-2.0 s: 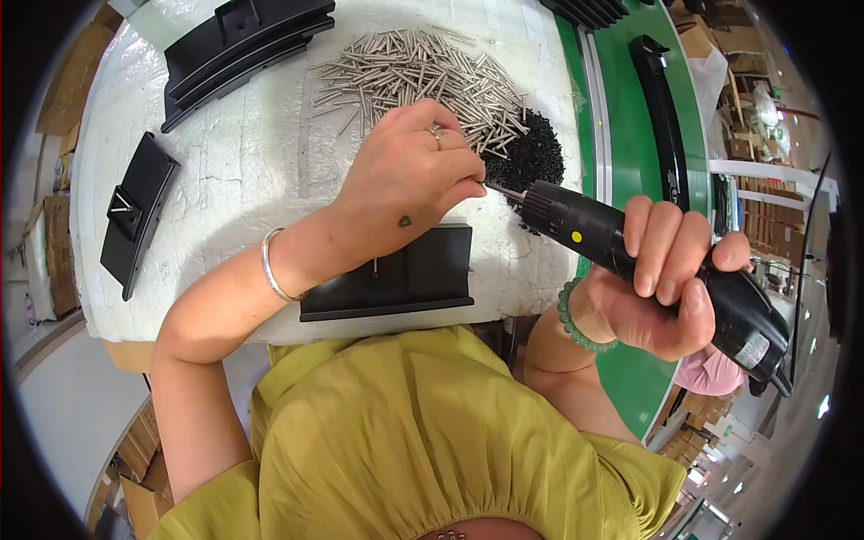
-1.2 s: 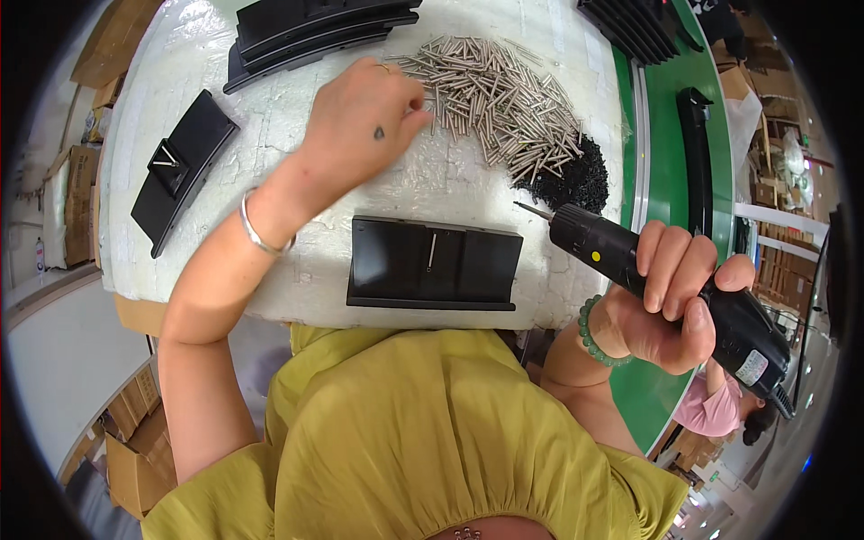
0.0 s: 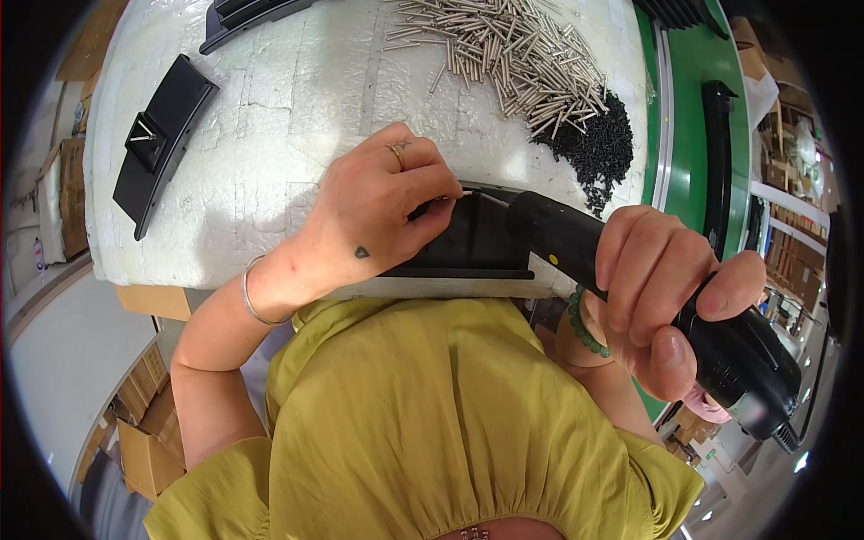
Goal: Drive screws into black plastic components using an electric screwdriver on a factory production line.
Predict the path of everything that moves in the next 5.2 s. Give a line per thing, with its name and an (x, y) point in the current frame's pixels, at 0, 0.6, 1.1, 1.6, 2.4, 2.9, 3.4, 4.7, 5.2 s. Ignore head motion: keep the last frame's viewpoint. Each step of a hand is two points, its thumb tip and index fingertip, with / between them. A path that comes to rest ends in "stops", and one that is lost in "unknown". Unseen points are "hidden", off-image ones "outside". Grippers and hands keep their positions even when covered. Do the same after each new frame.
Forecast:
black electric screwdriver: (655, 290) (653, 303) (690, 276) (712, 233) (721, 257) (711, 258) (709, 241) (714, 279) (702, 287)
curved black plastic panel: (456, 240) (466, 241) (458, 233) (124, 115) (142, 138) stops
curved black plastic panel: outside outside outside outside outside (390, 18) (423, 223) stops
left hand: (438, 202)/(446, 195) (444, 213)/(456, 208) (450, 244)/(469, 187) (136, 140)/(130, 81) outside (322, 76)/outside (490, 184)/(520, 146) (456, 88)/(488, 80) (405, 125)/(409, 114)
right hand: (649, 346)/(718, 302) (595, 352)/(674, 314) (730, 347)/(791, 294) (746, 254)/(767, 221) (749, 271)/(772, 231) (724, 255)/(749, 225) (718, 233)/(743, 203) (732, 313)/(771, 280) (728, 331)/(764, 292)

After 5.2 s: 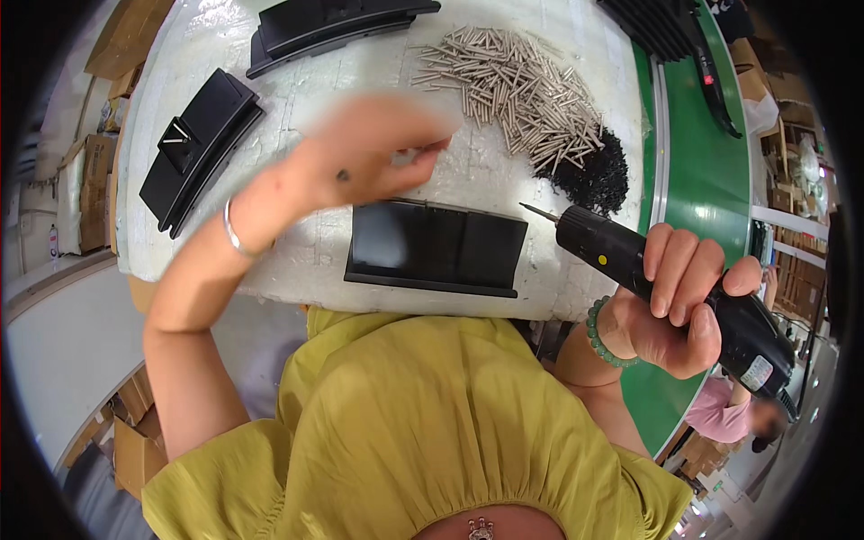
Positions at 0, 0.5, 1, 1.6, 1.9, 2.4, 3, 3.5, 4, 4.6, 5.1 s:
black electric screwdriver: (675, 286) (597, 275) (580, 268) (541, 277) (624, 256) (687, 246) (708, 275) (715, 287) (696, 274) (674, 279) (628, 293)
curved black plastic panel: (436, 248) (440, 255) (439, 257) (456, 257) (442, 251) (457, 258) (452, 259) (452, 259) (452, 259) (452, 259) (462, 262)
small silver metal spring: hidden (425, 210) (426, 211) (436, 218) (446, 236) (446, 236) (446, 236) (446, 236) (446, 236) (446, 236) hidden
left hand: (423, 159)/(427, 150) (407, 228)/(417, 219) (414, 228)/(420, 220) (429, 253)/(422, 250) (423, 260)/(420, 243) (442, 300)/(484, 235) (562, 200)/(569, 185) (566, 207)/(566, 183) (555, 202)/(567, 162) (429, 153)/(435, 144) (450, 234)/(457, 227)
right hand: (703, 323)/(734, 284) (608, 329)/(664, 269) (584, 319)/(639, 253) (472, 325)/(544, 271) (595, 311)/(652, 239) (686, 233)/(711, 204) (726, 300)/(755, 267) (739, 331)/(770, 302) (722, 318)/(749, 286) (710, 325)/(741, 289) (638, 344)/(685, 300)

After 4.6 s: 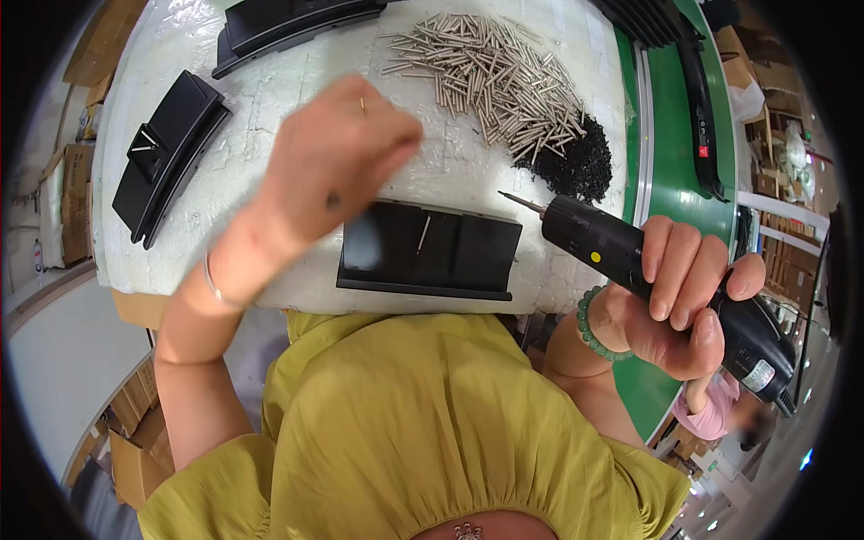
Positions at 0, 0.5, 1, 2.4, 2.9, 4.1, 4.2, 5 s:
black electric screwdriver: (668, 281) (621, 299) (612, 295) (639, 145) (681, 224) (659, 323) (665, 302) (657, 293)
curved black plastic panel: (429, 251) (442, 261) (445, 262) (431, 269) (408, 247) (402, 243) stops
small silver metal spring: hidden (451, 220) (450, 222) (439, 235) hidden hidden hidden hidden
left hand: (403, 147)/(409, 137) (427, 232)/(435, 224) (430, 230)/(432, 225) (410, 315)/(447, 240) (417, 204)/(435, 166) (474, 214)/(484, 198) (475, 144)/(481, 128) (395, 135)/(400, 124)
right hand: (706, 330)/(740, 294) (631, 352)/(683, 309) (617, 344)/(672, 299) (630, 127)/(652, 82) (717, 248)/(758, 186) (651, 407)/(711, 377) (668, 361)/(722, 320) (672, 342)/(728, 305)

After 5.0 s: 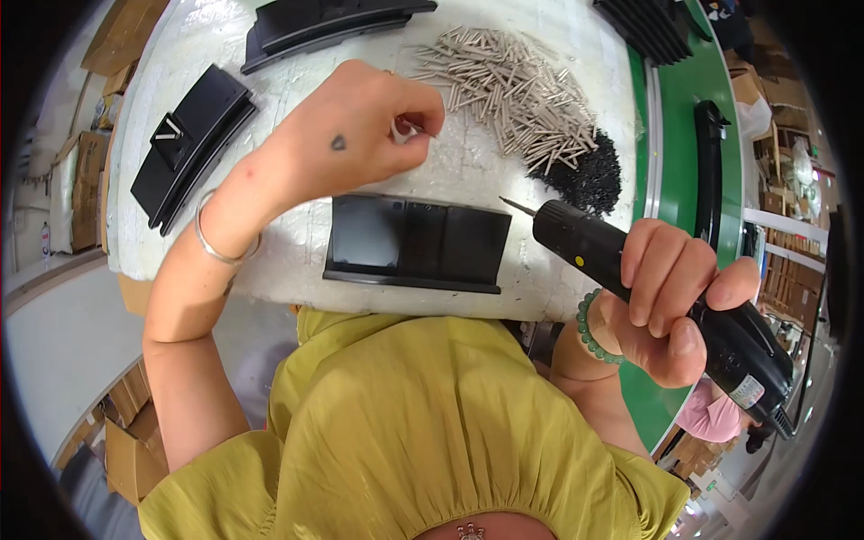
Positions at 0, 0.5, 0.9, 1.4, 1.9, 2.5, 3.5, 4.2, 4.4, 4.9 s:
black electric screwdriver: (661, 290) (579, 278) (564, 270) (541, 267) (521, 262) (681, 238) (706, 291) (687, 332) (682, 303) (685, 304)
curved black plastic panel: (417, 243) (414, 251) (414, 252) (418, 253) (419, 251) (448, 255) stops
small silver metal spring: (412, 127) (403, 208) (405, 207) (410, 211) (425, 223) (445, 238) stops
left hand: (415, 140)/(420, 129) (385, 227)/(398, 212) (398, 225)/(398, 218) (399, 233)/(406, 220) (410, 243)/(397, 241) (437, 296)/(477, 232) (551, 205)/(556, 196) (526, 252)/(537, 237) (489, 155)/(516, 148) (475, 124)/(492, 119)
right hand: (676, 338)/(729, 301) (583, 341)/(653, 279) (567, 334)/(629, 264) (506, 320)/(573, 256) (465, 297)/(528, 217) (680, 222)/(702, 190) (733, 333)/(762, 302) (710, 392)/(750, 356) (695, 349)/(731, 318) (703, 352)/(738, 320)

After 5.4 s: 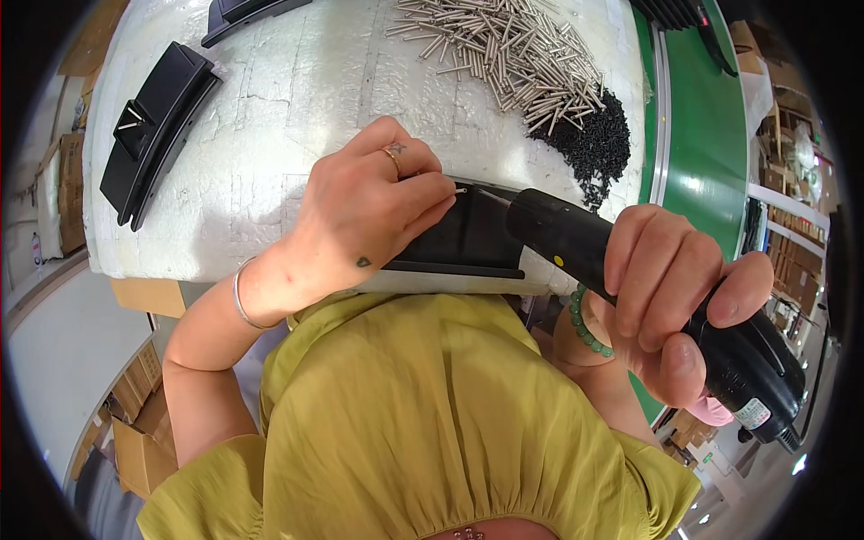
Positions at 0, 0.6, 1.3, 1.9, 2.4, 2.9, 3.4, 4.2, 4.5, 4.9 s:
black electric screwdriver: (659, 290) (645, 277) (633, 289) (722, 240) (696, 205) (721, 260) (704, 374) (712, 304) (714, 300) (716, 257)
curved black plastic panel: (154, 128) (154, 128) (154, 128) (154, 128) (164, 120) (213, 99) (700, 262) (702, 285) (702, 300) (702, 326)
curved black plastic panel: (445, 234) (451, 235) (448, 241) (125, 57) (122, 112) (161, 85) (690, 253) (689, 279) (688, 296) (685, 324)
curved black plastic panel: (173, 144) (173, 144) (173, 144) (173, 144) (179, 128) (240, 111) (709, 272) (715, 292) (718, 306) (723, 330)
curved black plastic panel: (257, 7) (257, 7) (257, 7) (257, 7) (257, 7) (257, 7) (257, 7) outside (405, 97) (436, 202)
small silver metal spring: (458, 192) (462, 191) (377, 140) (242, 79) hidden hidden hidden hidden hidden hidden
left hand: (439, 198)/(441, 192) (440, 199)/(448, 191) (448, 218)/(450, 211) (181, 104)/(276, 31) (180, 168)/(133, 73) (195, 201)/(177, 53) (658, 268)/(708, 247) outside (348, 143)/(396, 40) (455, 119)/(463, 83)
right hand: (665, 355)/(725, 312) (639, 337)/(708, 286) (560, 341)/(639, 303) (758, 261)/(775, 228) (727, 217)/(739, 184) (736, 271)/(746, 231) (699, 391)/(722, 369) (725, 327)/(750, 291) (725, 315)/(754, 282) (729, 262)/(754, 227)

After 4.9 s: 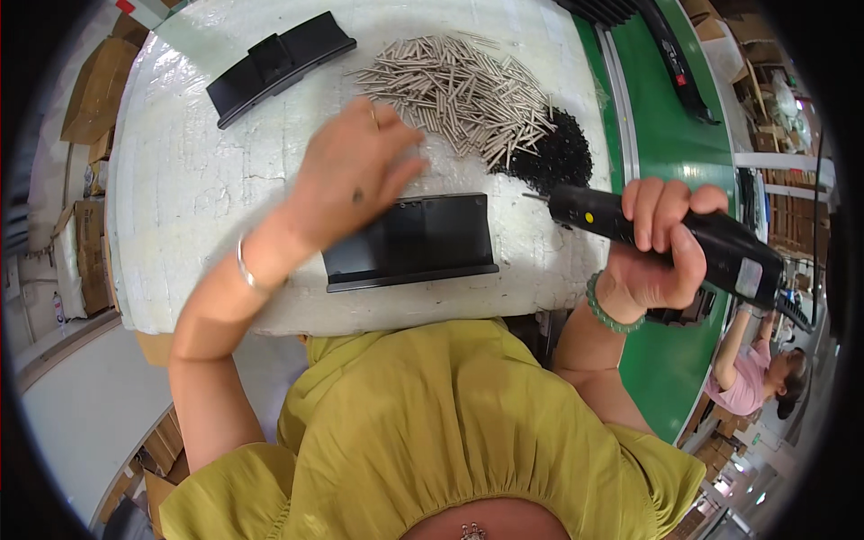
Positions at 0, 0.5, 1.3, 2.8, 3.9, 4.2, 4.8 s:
black electric screwdriver: (668, 236) (664, 231) (684, 246) (531, 252) (487, 239) (488, 240) (490, 232)
left hand: (418, 173)/(418, 141) (410, 148)/(430, 139) (526, 189)/(522, 182) (355, 230)/(366, 217) (377, 229)/(377, 224) (377, 229)/(374, 225) (378, 228)/(370, 231)
right hand: (682, 237)/(702, 193) (662, 216)/(683, 183) (698, 258)/(726, 215) (558, 303)/(603, 229) (507, 283)/(537, 201) (518, 300)/(549, 217) (527, 278)/(550, 210)

